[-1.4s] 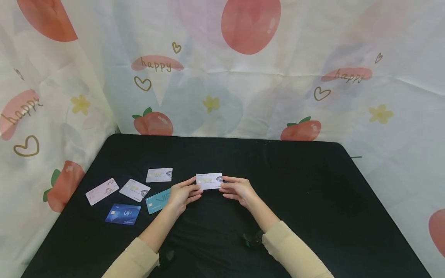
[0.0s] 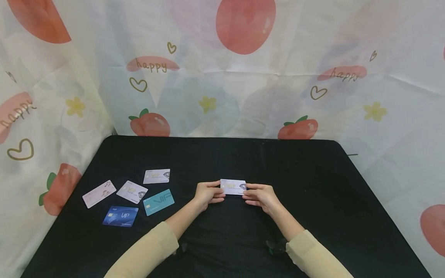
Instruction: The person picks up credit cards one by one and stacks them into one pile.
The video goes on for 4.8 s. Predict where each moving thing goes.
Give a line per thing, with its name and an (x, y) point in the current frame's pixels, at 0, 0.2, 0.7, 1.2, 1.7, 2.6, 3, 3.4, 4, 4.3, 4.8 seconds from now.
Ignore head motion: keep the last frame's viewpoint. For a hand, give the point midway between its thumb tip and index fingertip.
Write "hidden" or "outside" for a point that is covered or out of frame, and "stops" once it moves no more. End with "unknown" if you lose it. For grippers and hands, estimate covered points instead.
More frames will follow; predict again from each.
left hand: (229, 186) (231, 186) (231, 188) (232, 186) (232, 186) (232, 187) (231, 187) (231, 186) (218, 181) (202, 179) (176, 182)
right hand: (253, 188) (254, 189) (254, 190) (254, 189) (253, 189) (252, 191) (253, 190) (253, 190) (253, 182) (245, 180) (227, 181)

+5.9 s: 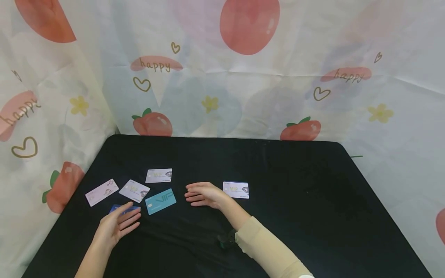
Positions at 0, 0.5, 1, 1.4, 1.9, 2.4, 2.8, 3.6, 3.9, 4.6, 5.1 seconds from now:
teal VIP card: (161, 202) (161, 202) (161, 202) (161, 202) (162, 201) (162, 201) (162, 200) (162, 200) (163, 199) (169, 193) (178, 188)
left hand: (141, 200) (141, 202) (146, 200) (149, 200) (154, 204) (156, 207) (156, 205) (157, 204) (158, 203) (165, 196) (174, 190)
right hand: (196, 188) (189, 190) (187, 190) (187, 190) (188, 190) (189, 190) (189, 189) (189, 190) (188, 191) (191, 188) (200, 185)

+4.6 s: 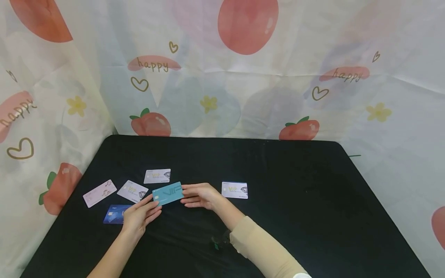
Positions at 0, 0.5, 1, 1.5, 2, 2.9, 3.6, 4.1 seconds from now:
teal VIP card: (168, 194) (177, 189) (191, 183) (205, 181) (218, 182) (235, 187) stops
left hand: (163, 197) (173, 190) (187, 185) (201, 182) (214, 181) (231, 186) stops
right hand: (190, 189) (198, 186) (212, 182) (226, 181) (238, 182) (255, 188) stops

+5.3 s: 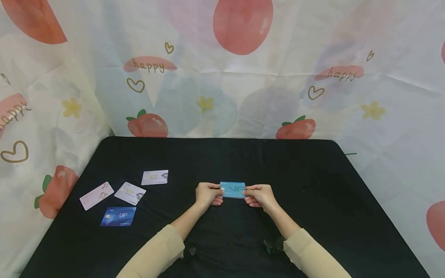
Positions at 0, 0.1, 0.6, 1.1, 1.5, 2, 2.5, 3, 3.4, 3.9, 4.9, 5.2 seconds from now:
left hand: (231, 189) (231, 189) (231, 188) (230, 188) (230, 188) (230, 187) (218, 181) (190, 176) (164, 171) (145, 172) stops
right hand: (252, 191) (251, 191) (251, 191) (251, 191) (251, 191) (252, 190) (257, 185) (244, 179) (230, 174) (213, 173) (192, 174) (186, 174)

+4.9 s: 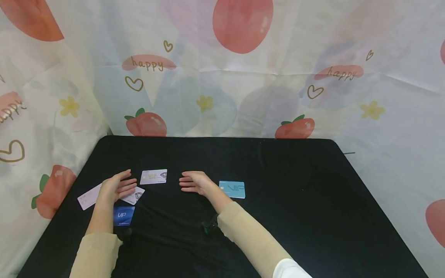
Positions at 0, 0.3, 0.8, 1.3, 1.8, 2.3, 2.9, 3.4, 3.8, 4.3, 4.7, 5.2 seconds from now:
pale lilac VIP card: (154, 177) (154, 177) (154, 177) (155, 176) (155, 176) (155, 175) (155, 174) (157, 172) (162, 171) (169, 171) (177, 171) (189, 175)
left hand: (140, 171) (141, 170) (144, 171) (146, 171) (147, 173) (151, 174) (151, 176) (153, 174) (157, 173) (165, 172) (173, 173) (185, 177)
right hand: (191, 173) (185, 173) (181, 171) (182, 171) (183, 171) (183, 171) (183, 170) (184, 171) (183, 170) (190, 170) (197, 171) (209, 175)

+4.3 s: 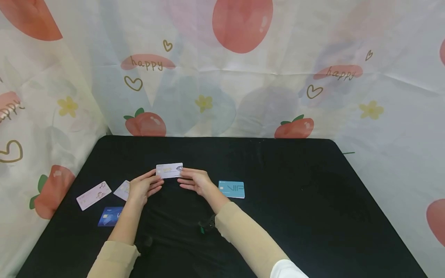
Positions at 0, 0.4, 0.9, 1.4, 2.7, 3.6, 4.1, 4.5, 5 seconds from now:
pale lilac VIP card: (169, 171) (177, 171) (188, 175) (204, 177) (230, 187) (232, 188) stops
left hand: (165, 172) (172, 173) (185, 177) (200, 178) (227, 187) stops
right hand: (189, 170) (197, 171) (209, 175) (224, 178) (249, 188) stops

